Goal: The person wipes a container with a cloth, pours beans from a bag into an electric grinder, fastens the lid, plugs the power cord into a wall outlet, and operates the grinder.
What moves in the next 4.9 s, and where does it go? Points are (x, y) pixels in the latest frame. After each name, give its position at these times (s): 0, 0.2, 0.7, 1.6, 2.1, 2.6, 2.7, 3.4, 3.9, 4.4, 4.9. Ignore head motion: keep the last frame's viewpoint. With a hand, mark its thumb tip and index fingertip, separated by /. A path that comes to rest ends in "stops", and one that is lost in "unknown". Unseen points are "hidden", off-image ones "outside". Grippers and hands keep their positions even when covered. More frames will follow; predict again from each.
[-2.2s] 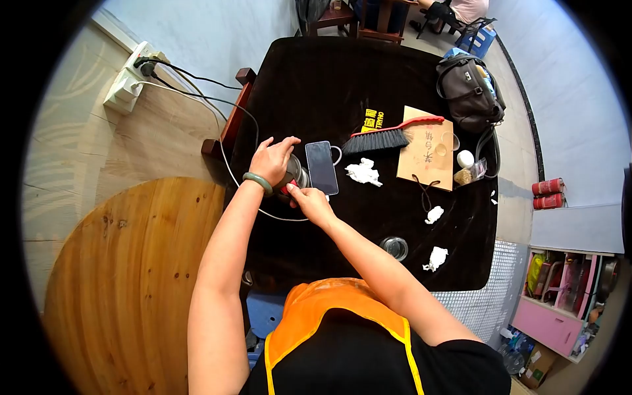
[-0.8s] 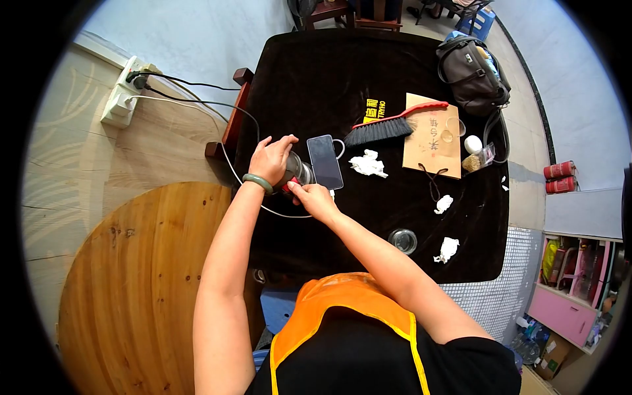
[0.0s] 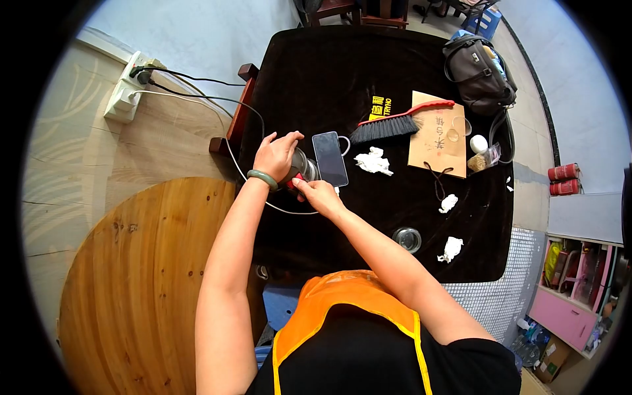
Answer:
steel electric grinder with red switch: (299, 167) (299, 169) (296, 168) (285, 172) (281, 176) stops
left hand: (294, 143)/(301, 136) (294, 143)/(301, 136) (296, 141)/(290, 132) (274, 167)/(282, 156) (270, 180)/(285, 156) stops

